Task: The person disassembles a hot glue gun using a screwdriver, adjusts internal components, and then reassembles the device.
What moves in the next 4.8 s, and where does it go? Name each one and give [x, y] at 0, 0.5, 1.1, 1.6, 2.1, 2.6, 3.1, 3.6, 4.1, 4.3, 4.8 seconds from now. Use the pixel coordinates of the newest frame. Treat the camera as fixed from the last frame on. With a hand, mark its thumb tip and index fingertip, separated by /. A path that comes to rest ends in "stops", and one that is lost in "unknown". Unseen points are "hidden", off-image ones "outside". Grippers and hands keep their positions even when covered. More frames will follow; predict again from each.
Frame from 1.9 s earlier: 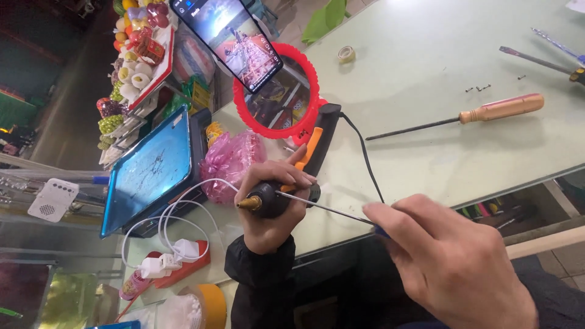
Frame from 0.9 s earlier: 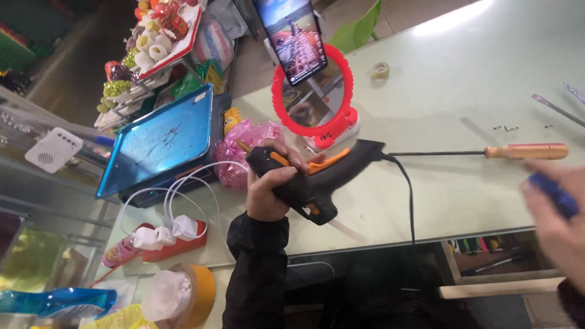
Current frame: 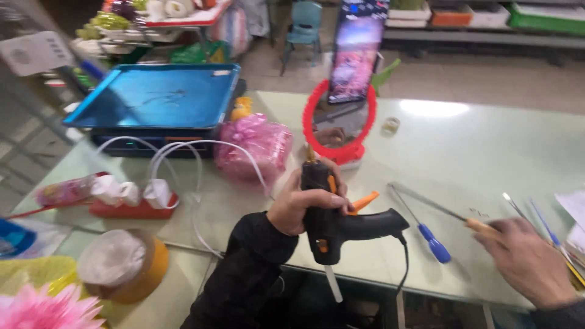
black and orange hot glue gun: [335, 219] [331, 215] [345, 215] [346, 212] [343, 210] [350, 216] [372, 216] [351, 206] [355, 218] [372, 201] [409, 185]
long orange-handled screwdriver: [466, 221] [427, 296] [427, 308] [448, 318] [463, 309] [472, 304] [492, 293] [443, 271] [474, 273] [491, 278] outside
left hand: [339, 203]/[337, 186] [349, 218]/[339, 192] [358, 227]/[352, 201] [356, 230]/[359, 215] [358, 226]/[356, 209] [367, 232]/[366, 215] [407, 240]/[393, 223] [382, 214]/[370, 211] [386, 236]/[372, 223] [405, 219]/[392, 206] [469, 222]/[451, 201]
right hand: [481, 234]/[483, 227] outside/[434, 300] outside/[423, 311] outside outside/[480, 302] [479, 315]/[497, 306] [514, 280]/[499, 267] [492, 286]/[467, 263] [511, 299]/[522, 278] [521, 312]/[535, 282] outside

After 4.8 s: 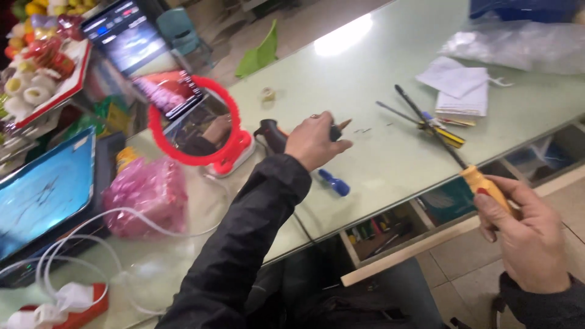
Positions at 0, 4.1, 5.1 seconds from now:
black and orange hot glue gun: [291, 139] [203, 256] [252, 263]
long orange-handled screwdriver: [463, 166] [361, 168] [361, 168]
left hand: [351, 140]/[332, 131] [105, 242]/[169, 216] [181, 215]/[217, 214]
right hand: [480, 192]/[480, 179] [382, 220]/[373, 206] [322, 236]/[311, 224]

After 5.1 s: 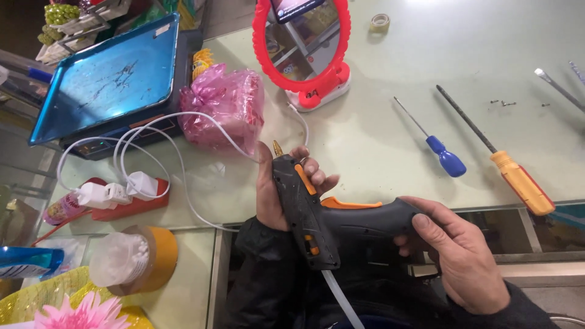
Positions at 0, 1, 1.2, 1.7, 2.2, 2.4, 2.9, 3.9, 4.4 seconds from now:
black and orange hot glue gun: [327, 222] [327, 208] [323, 207] [329, 193] [335, 190] [335, 189] [350, 167] [359, 166] [438, 146]
left hand: [259, 144]/[302, 155] [275, 166]/[319, 179] [272, 167]/[316, 180] [274, 158]/[345, 164] [278, 159]/[331, 166] [290, 160]/[351, 156] [347, 171]/[346, 147] [355, 178]/[353, 149] [362, 169]/[365, 121]
right hand: [417, 219]/[401, 201] [439, 213]/[412, 199] [427, 221]/[412, 201] [380, 241]/[379, 210] [372, 243]/[376, 213] [342, 250]/[362, 174] [376, 208]/[361, 161] [381, 221]/[373, 162] [499, 142]/[446, 154]

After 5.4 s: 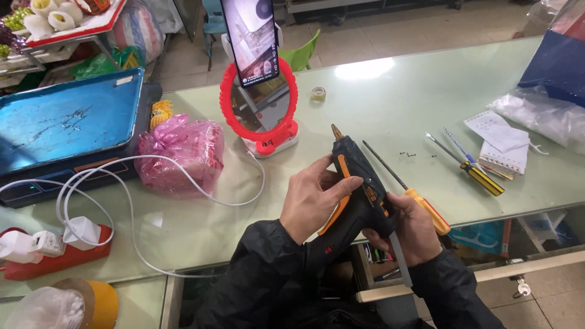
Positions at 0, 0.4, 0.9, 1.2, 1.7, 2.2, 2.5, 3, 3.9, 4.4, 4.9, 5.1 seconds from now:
black and orange hot glue gun: [362, 201] [358, 204] [368, 209] [366, 212] [363, 216] [364, 219] [364, 220] [365, 219] [363, 216] [367, 211] stops
left hand: [363, 178]/[337, 155] [356, 183]/[337, 157] [324, 166]/[329, 160] [323, 162]/[329, 164] [327, 165]/[322, 177] [332, 192]/[328, 178] [336, 191]/[331, 179] [336, 190]/[330, 178] [320, 196]/[322, 190] [328, 238]/[335, 227] [332, 238]/[338, 231] [320, 225]/[337, 227]
right hand: [386, 192]/[368, 205] [384, 195]/[370, 212] [394, 200]/[383, 218] [393, 201]/[379, 215] [388, 208]/[370, 218] [385, 211]/[367, 225] [373, 221]/[341, 223] [372, 223]/[339, 224] [393, 208]/[378, 234] [394, 207]/[375, 219] stops

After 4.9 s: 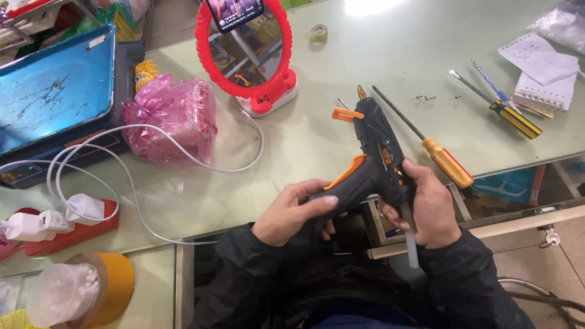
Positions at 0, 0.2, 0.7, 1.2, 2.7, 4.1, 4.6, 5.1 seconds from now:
black and orange hot glue gun: [377, 170] [376, 169] [370, 171] [355, 144] [324, 130] stops
left hand: [336, 201]/[344, 192] [321, 188]/[343, 188] [329, 213]/[340, 194] [296, 211]/[323, 204] [265, 237]/[284, 200] outside [279, 257]/[281, 254] [8, 270]/[26, 263]
right hand: [407, 165]/[385, 177] [406, 164]/[384, 177] [399, 162]/[380, 180] [382, 131]/[359, 150] [291, 234]/[298, 257] unknown

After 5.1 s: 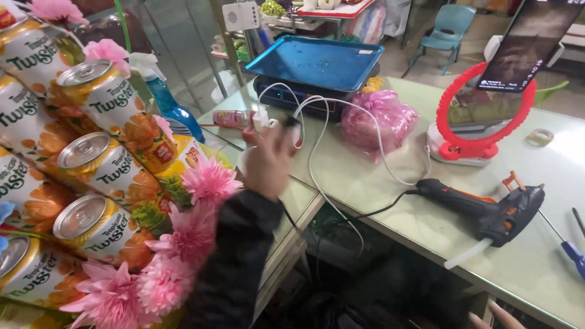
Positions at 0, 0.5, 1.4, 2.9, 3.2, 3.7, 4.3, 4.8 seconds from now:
black power plug with cord: [291, 122] [273, 64] [262, 53] [273, 125] [343, 107] [474, 185] [551, 237] [559, 243]
white USB charger: [273, 128] [273, 128] [268, 118] [307, 124] stops
left hand: [293, 131]/[291, 135] [276, 69]/[267, 78] [259, 60]/[252, 69] [264, 127]/[264, 120] [335, 111]/[342, 103] [456, 186]/[476, 183] [529, 233]/[542, 234] [532, 240]/[555, 236]

